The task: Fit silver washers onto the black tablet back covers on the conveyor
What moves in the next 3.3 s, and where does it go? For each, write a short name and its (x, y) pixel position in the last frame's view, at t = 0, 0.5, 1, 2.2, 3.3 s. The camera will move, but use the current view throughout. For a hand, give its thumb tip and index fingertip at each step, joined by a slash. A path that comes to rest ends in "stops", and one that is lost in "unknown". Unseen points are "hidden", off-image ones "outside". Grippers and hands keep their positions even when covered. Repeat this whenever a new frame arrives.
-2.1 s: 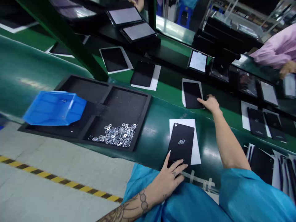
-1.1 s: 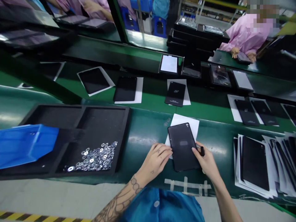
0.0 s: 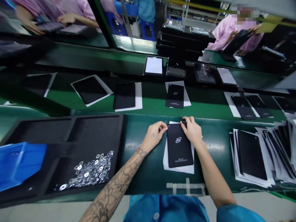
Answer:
black tablet back cover: (179, 145) (183, 145) (180, 144) (164, 134) (161, 150)
black pen-like pressing tool: (185, 123) (184, 125) (184, 124) (170, 120) (168, 120)
left hand: (166, 129)/(167, 130) (168, 127)/(168, 126) (177, 124)/(173, 117) (102, 164)/(102, 166) (98, 168)/(98, 170)
right hand: (183, 123)/(184, 119) (183, 124)/(182, 120) (183, 124)/(182, 120) (161, 117)/(170, 127) (162, 112)/(168, 125)

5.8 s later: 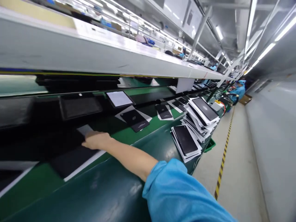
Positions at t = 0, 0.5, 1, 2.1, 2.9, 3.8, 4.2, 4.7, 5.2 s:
black tablet back cover: (75, 158) (109, 174) outside outside outside hidden hidden outside outside
black pen-like pressing tool: hidden (127, 175) (130, 173) (110, 178) (113, 177) (70, 200) (71, 206) (64, 221) (143, 203)
silver washer: hidden hidden (87, 211) (86, 204) (87, 205) hidden hidden hidden (92, 198)
right hand: (81, 147)/(86, 144) outside (98, 209)/(100, 199) (106, 180)/(104, 177) (107, 179)/(107, 177) (34, 216)/(83, 200) outside/(81, 207) outside/(75, 219) outside

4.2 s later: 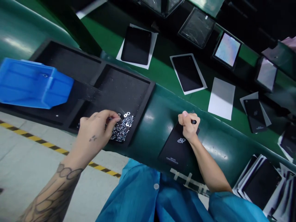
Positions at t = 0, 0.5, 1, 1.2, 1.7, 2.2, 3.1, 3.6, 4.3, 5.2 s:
black tablet back cover: (179, 143) (189, 155) (191, 152) (197, 142) (236, 107) (253, 116) stops
black tablet back cover: (187, 73) (187, 73) (187, 73) (187, 73) (187, 73) (211, 82) (201, 143) (199, 139) (196, 137) (196, 137)
black pen-like pressing tool: (191, 121) (185, 124) (198, 166) (210, 170) (245, 124) (229, 131) (190, 149) (210, 137) (224, 129) (202, 114)
silver washer: hidden hidden (187, 124) (194, 118) hidden hidden (254, 101) (254, 101) (254, 101) hidden
silver washer: (119, 117) (167, 141) (178, 155) (184, 139) (182, 150) (171, 149) (189, 115) (189, 113) (187, 112) hidden
left hand: (118, 118)/(118, 120) (165, 137)/(164, 138) (178, 153)/(176, 156) (182, 144)/(180, 147) (181, 144)/(181, 145) (171, 145)/(171, 144) (188, 115)/(188, 116) (189, 113)/(188, 113) (190, 117)/(193, 108) (118, 122)/(121, 121)
right hand: (184, 112)/(188, 126) (180, 114)/(184, 127) (176, 166)/(178, 150) (188, 160)/(195, 146) (232, 114)/(231, 107) (217, 90)/(218, 89) (184, 147)/(179, 138) (205, 132)/(196, 132) (225, 117)/(222, 132) (200, 104)/(199, 119)

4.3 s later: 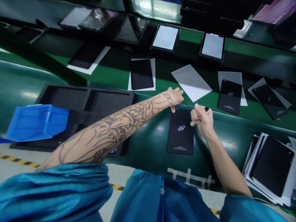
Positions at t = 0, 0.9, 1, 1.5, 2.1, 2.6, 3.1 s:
black tablet back cover: (181, 131) (145, 126) (146, 122) (156, 124) (154, 161) (201, 89) (222, 94)
black tablet back cover: (142, 74) (142, 74) (142, 74) (142, 74) (142, 74) (142, 74) (155, 77)
black pen-like pressing tool: (200, 116) (175, 107) (175, 108) (177, 105) (176, 128) (210, 107) hidden
silver washer: (173, 111) hidden hidden hidden (166, 117) (197, 77) hidden
silver washer: hidden hidden hidden (102, 129) (93, 134) (151, 132) (146, 124)
left hand: (176, 114)/(177, 105) (107, 135)/(111, 135) (107, 134)/(112, 135) (97, 132)/(104, 130) (88, 137)/(97, 132) (149, 133)/(153, 132) (144, 125)/(146, 122)
right hand: (195, 104)/(201, 120) (168, 99)/(177, 113) (166, 101)/(176, 114) (169, 98)/(176, 112) (161, 132)/(166, 130) (199, 107)/(193, 100) (173, 84)/(176, 82)

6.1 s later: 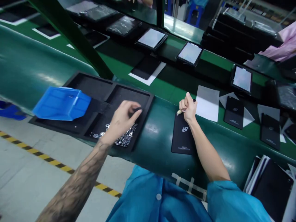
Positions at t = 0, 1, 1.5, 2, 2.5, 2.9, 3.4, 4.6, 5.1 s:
black tablet back cover: (184, 133) (179, 126) (187, 133) (221, 107) (246, 117) stops
black tablet back cover: (274, 187) (274, 187) (274, 187) (274, 187) (264, 184) (270, 185) (292, 180) (205, 135) (202, 132)
white protective sheet: hidden hidden hidden hidden hidden hidden outside (194, 137) (194, 137)
white protective sheet: hidden hidden hidden hidden hidden hidden outside (219, 169) (219, 169)
black pen-like pressing tool: (186, 107) (182, 108) (209, 161) (247, 190) (284, 217) (295, 220) outside (220, 155) (198, 143)
silver washer: hidden hidden (181, 114) (225, 94) (230, 97) (230, 97) hidden hidden hidden
silver washer: hidden (127, 118) (183, 149) (188, 141) (190, 148) (190, 146) (187, 147) (186, 146) (178, 148)
left hand: (142, 111)/(141, 107) (130, 117)/(128, 118) (181, 148)/(182, 151) (186, 144)/(185, 142) (188, 149)/(188, 149) (188, 147)/(188, 148) (185, 148)/(185, 149) (178, 145)/(185, 145) (170, 149)/(177, 148)
right hand: (190, 92)/(190, 106) (177, 98)/(179, 112) (201, 146)/(202, 140) (225, 117)/(228, 115) (278, 207)/(276, 210) (292, 209)/(284, 209) outside (218, 144)/(214, 144) (196, 144)/(199, 132)

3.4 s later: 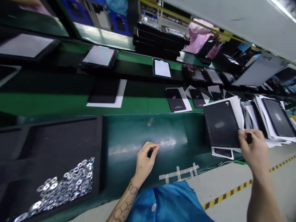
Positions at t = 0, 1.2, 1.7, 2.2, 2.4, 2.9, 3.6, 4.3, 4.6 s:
black tablet back cover: (222, 124) (171, 127) (166, 125) (161, 133) (160, 133) (159, 133) (160, 132) (153, 129) (152, 129)
white protective sheet: (227, 120) (163, 133) stops
white protective sheet: (230, 122) (188, 146) (188, 146) (191, 147) (189, 146) stops
black pen-like pressing tool: (249, 139) (186, 134) (166, 137) (179, 133) (192, 141) (190, 145) (163, 107) (152, 106) (153, 108)
silver washer: (160, 145) (160, 145) (154, 152) (152, 121) (152, 116) (151, 117) (151, 115) hidden hidden
left hand: (157, 147)/(159, 148) (152, 149)/(160, 145) (147, 157)/(154, 152) (153, 123)/(152, 124) (155, 118)/(152, 118) (155, 118)/(150, 116) (154, 116)/(149, 114) (77, 173)/(78, 173) (75, 168)/(78, 168)
right hand: (242, 133)/(239, 133) (181, 127)/(180, 129) (164, 138)/(163, 127) (175, 135)/(175, 128) (187, 141)/(187, 136) (187, 144)/(186, 141) (161, 96)/(165, 109) (143, 100)/(153, 112) (144, 102)/(154, 114)

